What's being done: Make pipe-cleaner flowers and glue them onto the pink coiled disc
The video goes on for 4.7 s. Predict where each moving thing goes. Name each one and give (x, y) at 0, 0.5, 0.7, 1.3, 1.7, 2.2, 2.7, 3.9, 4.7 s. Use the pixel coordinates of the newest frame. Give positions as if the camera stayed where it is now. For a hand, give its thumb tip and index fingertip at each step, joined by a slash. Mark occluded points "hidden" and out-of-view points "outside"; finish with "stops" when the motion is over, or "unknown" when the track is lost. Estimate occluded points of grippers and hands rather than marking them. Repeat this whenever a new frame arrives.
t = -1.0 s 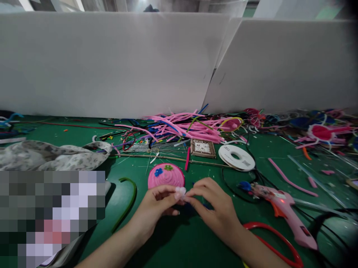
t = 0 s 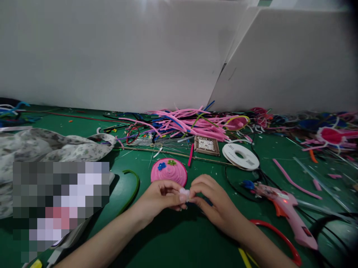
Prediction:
pale pink pipe-cleaner flower: (184, 194) (183, 191) (184, 193) (183, 187) (181, 186) (184, 188) (183, 187) (187, 192) (187, 192)
left hand: (190, 199)/(185, 194) (187, 193)/(185, 190) (188, 194)/(186, 192) (186, 190)/(183, 184) (183, 183)/(179, 181) (185, 185)/(184, 184) (184, 186)/(182, 179) (189, 199)/(188, 191) (187, 199)/(190, 195)
right hand: (192, 196)/(189, 200) (191, 196)/(191, 196) (191, 196)/(191, 199) (193, 186)/(194, 190) (192, 189)/(193, 186) (195, 186)/(194, 183) (191, 191)/(192, 184) (193, 193)/(197, 184) (192, 192)/(195, 183)

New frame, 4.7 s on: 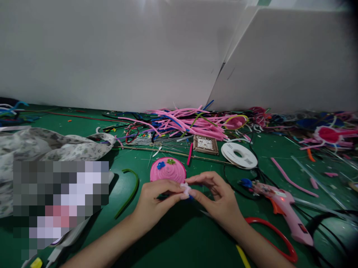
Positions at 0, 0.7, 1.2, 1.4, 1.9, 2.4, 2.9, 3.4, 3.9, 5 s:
pale pink pipe-cleaner flower: (186, 191) (185, 192) (186, 189) (186, 190) (186, 190) (187, 193) (193, 199) (195, 206) (196, 206) (204, 228)
pink hot glue gun: (281, 199) (281, 199) (281, 199) (281, 199) (281, 199) (281, 199) (283, 202) (280, 201) (281, 198) (243, 194)
left hand: (186, 197)/(188, 193) (182, 199)/(190, 196) (184, 198)/(185, 184) (183, 196)/(185, 187) (187, 191)/(185, 191) (186, 195)/(186, 196) (193, 204)/(191, 204) (196, 210)/(193, 208) (197, 211)/(194, 211) (206, 233)/(202, 234)
right hand: (190, 190)/(194, 182) (192, 191)/(206, 190) (194, 188)/(207, 186) (192, 188)/(203, 184) (191, 187)/(202, 184) (191, 188)/(199, 185) (281, 204)/(302, 220) (275, 205)/(289, 208) (275, 203)/(296, 191) (248, 202)/(248, 179)

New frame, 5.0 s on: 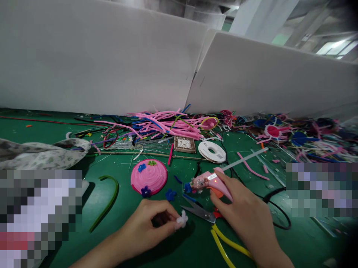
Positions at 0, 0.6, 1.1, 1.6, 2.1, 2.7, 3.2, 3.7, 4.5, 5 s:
pale pink pipe-cleaner flower: (182, 220) (183, 221) (183, 211) (186, 207) (185, 206) (188, 212) (186, 208) (185, 209) (185, 208) (185, 205)
pink hot glue gun: (214, 183) (209, 183) (209, 180) (210, 178) (212, 178) (213, 178) (212, 178) (213, 179) (220, 181) (246, 186)
left hand: (183, 223)/(181, 225) (183, 225)/(181, 227) (175, 214)/(182, 215) (179, 210)/(185, 208) (177, 212)/(185, 210) (178, 217)/(187, 213) (178, 216)/(185, 212) (177, 215)/(183, 210) (178, 215)/(182, 210) (181, 209)/(187, 204)
right hand: (218, 189)/(217, 170) (215, 192)/(211, 178) (215, 188)/(211, 175) (217, 186)/(212, 173) (217, 186)/(214, 173) (217, 186)/(214, 173) (217, 187)/(214, 173) (217, 187)/(215, 174) (225, 191)/(222, 178) (246, 194)/(247, 179)

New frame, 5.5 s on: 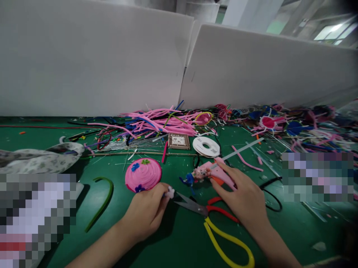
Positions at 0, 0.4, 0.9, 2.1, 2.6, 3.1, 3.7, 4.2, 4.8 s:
pale pink pipe-cleaner flower: (170, 192) (166, 202) (159, 205) stops
pink hot glue gun: (216, 172) (213, 161) (214, 153) (216, 156) (219, 156) (220, 156) (224, 155) (221, 157) (220, 158)
short blue pipe-cleaner piece: (185, 190) (185, 190) (183, 177) (184, 172) (187, 169) (185, 168) (187, 166) (184, 171) (184, 170)
left hand: (167, 197)/(171, 193) (158, 203)/(165, 201) (179, 182)/(182, 173) (183, 169)/(183, 165) (188, 170)/(184, 166) (190, 172)/(184, 167) (185, 168)/(187, 165) (185, 178)/(185, 171) (182, 171)/(181, 166)
right hand: (217, 178)/(218, 162) (214, 167)/(216, 151) (213, 159)/(218, 144) (214, 162)/(218, 149) (217, 162)/(224, 147) (219, 164)/(227, 152) (221, 163)/(230, 152) (220, 165)/(227, 154) (219, 166)/(224, 153)

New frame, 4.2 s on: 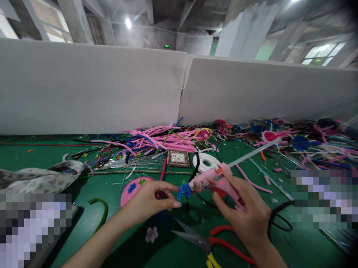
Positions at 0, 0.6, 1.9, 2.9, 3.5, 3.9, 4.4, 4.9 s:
left hand: (180, 202)/(181, 193) (177, 194)/(177, 188) (184, 195)/(183, 184) (179, 187)/(180, 187) (182, 190)/(182, 186) (182, 189)/(184, 189) (184, 190)/(183, 190) (181, 188)/(182, 189)

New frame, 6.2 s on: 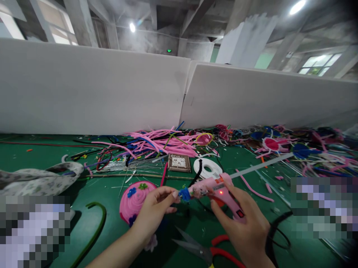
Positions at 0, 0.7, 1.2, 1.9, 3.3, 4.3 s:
pink hot glue gun: (218, 189) (222, 189) (244, 181) (248, 181) (231, 199) (225, 202)
short blue pipe-cleaner piece: (180, 195) (182, 197) (183, 207) (188, 205) (186, 210) (186, 210)
left hand: (180, 192)/(180, 195) (182, 196)/(181, 200) (184, 206)/(184, 202) (189, 205)/(191, 200) (185, 210)/(186, 197) (167, 201)/(170, 193)
right hand: (217, 196)/(224, 185) (219, 196)/(231, 181) (235, 186)/(254, 172) (236, 186)/(253, 172) (226, 200)/(229, 189) (197, 205)/(186, 199)

